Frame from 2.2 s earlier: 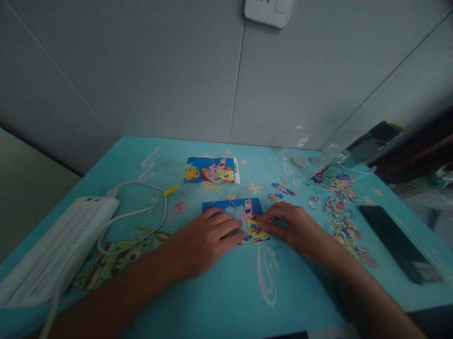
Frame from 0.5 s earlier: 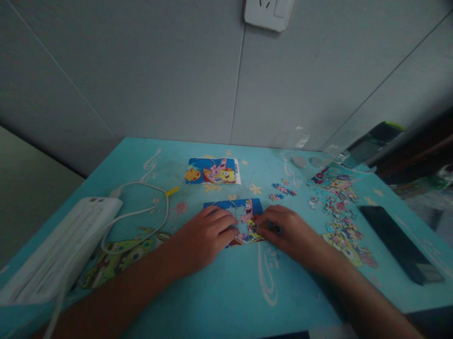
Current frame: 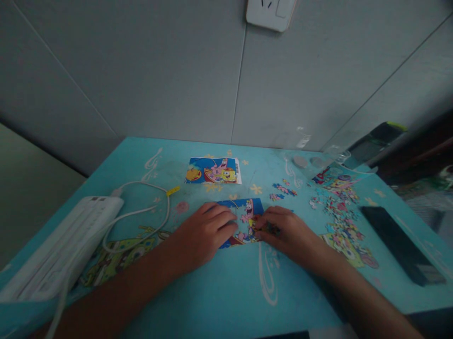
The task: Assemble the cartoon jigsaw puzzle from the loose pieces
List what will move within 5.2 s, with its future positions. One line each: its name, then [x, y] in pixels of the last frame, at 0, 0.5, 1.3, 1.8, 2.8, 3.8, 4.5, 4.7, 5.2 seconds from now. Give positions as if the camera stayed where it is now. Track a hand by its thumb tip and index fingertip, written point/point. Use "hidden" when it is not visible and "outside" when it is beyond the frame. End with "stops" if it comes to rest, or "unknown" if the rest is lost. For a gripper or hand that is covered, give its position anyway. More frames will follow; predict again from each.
dark multicolored jigsaw piece: [253, 223] [254, 225] [253, 225] [245, 223] [214, 195] [225, 207] hidden hidden hidden
left hand: [233, 234]/[239, 230] [209, 205]/[221, 202] [223, 222]/[235, 212] [241, 242]/[246, 219] [209, 196]/[219, 191] [216, 213]/[227, 208] [233, 284]/[246, 289] [232, 277]/[246, 279] [237, 270]/[246, 275]
right hand: [258, 233]/[259, 233] [259, 232]/[259, 230] [258, 227]/[256, 231] [250, 224]/[250, 226] [269, 209]/[267, 207] [295, 196]/[294, 195] [296, 196]/[295, 194] [296, 197]/[296, 197] [302, 196]/[293, 192]

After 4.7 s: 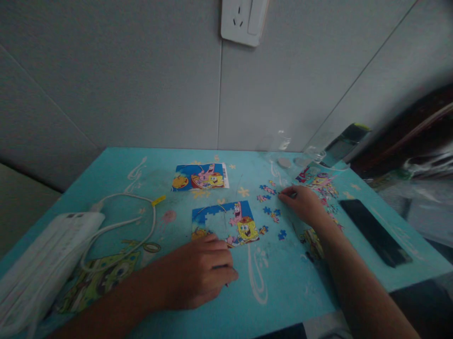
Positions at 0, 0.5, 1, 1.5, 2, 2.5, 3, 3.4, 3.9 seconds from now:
red and blue jigsaw piece: [282, 196] [284, 194] [284, 196] [231, 224] [229, 225] [227, 228] [210, 236] stops
left hand: [222, 281]/[236, 282] [227, 274]/[236, 278] [203, 221]/[214, 215] [209, 221]/[215, 216] [212, 226]/[216, 219] [213, 228]/[215, 224] [205, 226]/[201, 226] [209, 238]/[200, 235] [209, 237]/[200, 237]
right hand: [282, 196]/[282, 197] [287, 195]/[279, 191] [285, 195]/[286, 195] [236, 226]/[232, 225] [234, 225]/[234, 225] [229, 226]/[230, 225] [221, 231]/[211, 236] [219, 233]/[209, 238] [216, 235]/[212, 235]

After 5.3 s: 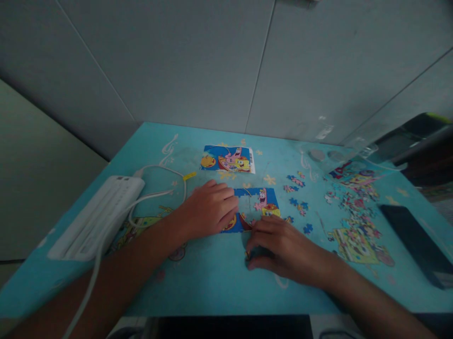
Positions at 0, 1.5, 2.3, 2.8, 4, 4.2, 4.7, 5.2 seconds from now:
dark multicolored jigsaw piece: [249, 256] [254, 213] [242, 198] [241, 199] [241, 207] stops
left hand: [238, 209]/[228, 212] [249, 224]/[250, 215] [240, 204]/[245, 196] [234, 200]/[246, 196] [240, 208]/[243, 208] [239, 209]/[242, 207] [238, 209]/[241, 208] [238, 214]/[241, 211]
right hand: [250, 271]/[250, 256] [259, 215]/[259, 210] [266, 208]/[262, 207] [267, 210]/[262, 211] [266, 213]/[258, 212] stops

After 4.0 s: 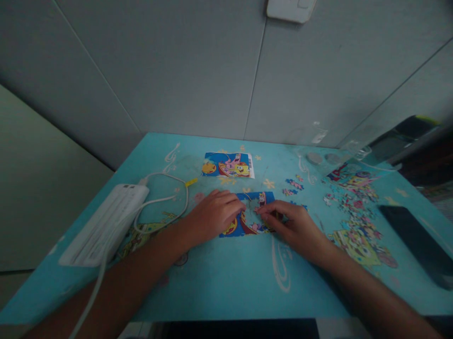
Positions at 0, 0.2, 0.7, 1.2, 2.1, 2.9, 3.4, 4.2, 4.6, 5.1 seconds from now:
dark multicolored jigsaw piece: [241, 211] [241, 211] [240, 211] [240, 212] [237, 213] [237, 212] [235, 211] [240, 213] [263, 202] [261, 206]
left hand: [241, 212]/[244, 212] [239, 213]/[243, 212] [239, 213]/[242, 212] [239, 219]/[241, 215] [238, 229]/[244, 221] [237, 224]/[243, 221] [229, 210]/[222, 211] [240, 232]/[229, 227] [240, 231]/[228, 227] [242, 230]/[232, 229]
right hand: [265, 216]/[258, 216] [265, 217]/[258, 217] [264, 217]/[258, 217] [265, 218]/[257, 217] [264, 219]/[256, 218] [264, 220]/[255, 219] [264, 222]/[253, 218] [247, 217]/[240, 212] [265, 200]/[261, 200] [266, 207]/[260, 208]

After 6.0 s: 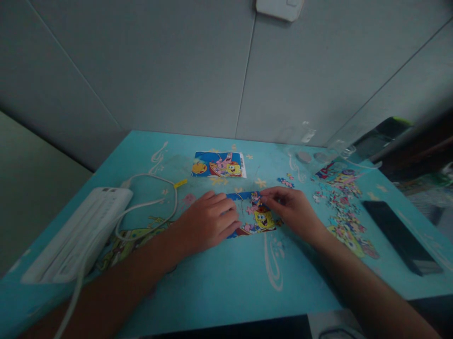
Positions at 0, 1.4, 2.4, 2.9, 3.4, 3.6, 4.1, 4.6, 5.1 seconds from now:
dark multicolored jigsaw piece: [260, 201] [245, 212] hidden hidden [246, 257] stops
pink jigsaw piece: [286, 183] [286, 183] [288, 182] [279, 186] [252, 211] [251, 212] [242, 207] stops
left hand: [239, 223]/[233, 222] [242, 220]/[244, 218] [238, 217]/[239, 222] [244, 265]/[238, 263] [246, 263]/[240, 255] [248, 264]/[240, 253] [239, 218]/[239, 217] [240, 223]/[242, 219] [242, 216]/[239, 211]
right hand: [262, 198]/[259, 197] [249, 214]/[244, 215] [290, 181]/[287, 177] [281, 188]/[276, 180] [260, 216]/[252, 211] [258, 218]/[250, 211] [248, 211]/[242, 209] [258, 205]/[253, 205] [261, 204]/[255, 205]

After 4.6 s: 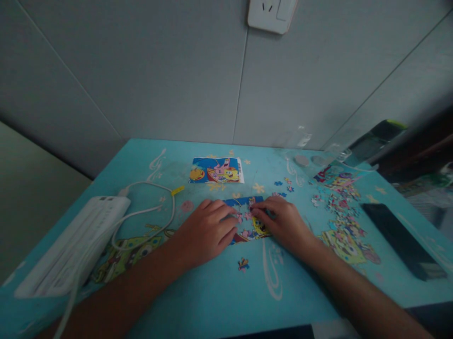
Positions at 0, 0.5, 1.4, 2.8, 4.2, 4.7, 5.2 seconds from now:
pink jigsaw piece: [239, 218] [239, 216] [243, 215] [242, 216] [232, 211] [248, 270] hidden
blue and yellow jigsaw piece: [289, 182] [289, 182] [289, 182] [289, 182] [290, 182] [288, 182] [277, 188]
left hand: [237, 229]/[240, 226] [240, 222]/[237, 217] [238, 221]/[237, 217] [237, 223]/[237, 218] [233, 215]/[236, 212] [243, 273]/[248, 276] [234, 283]/[241, 279]
right hand: [256, 211]/[251, 210] [259, 210]/[253, 211] [265, 207]/[259, 208] [248, 218]/[244, 220] [292, 182]/[291, 185] [289, 184]/[287, 183] [281, 191]/[273, 184]

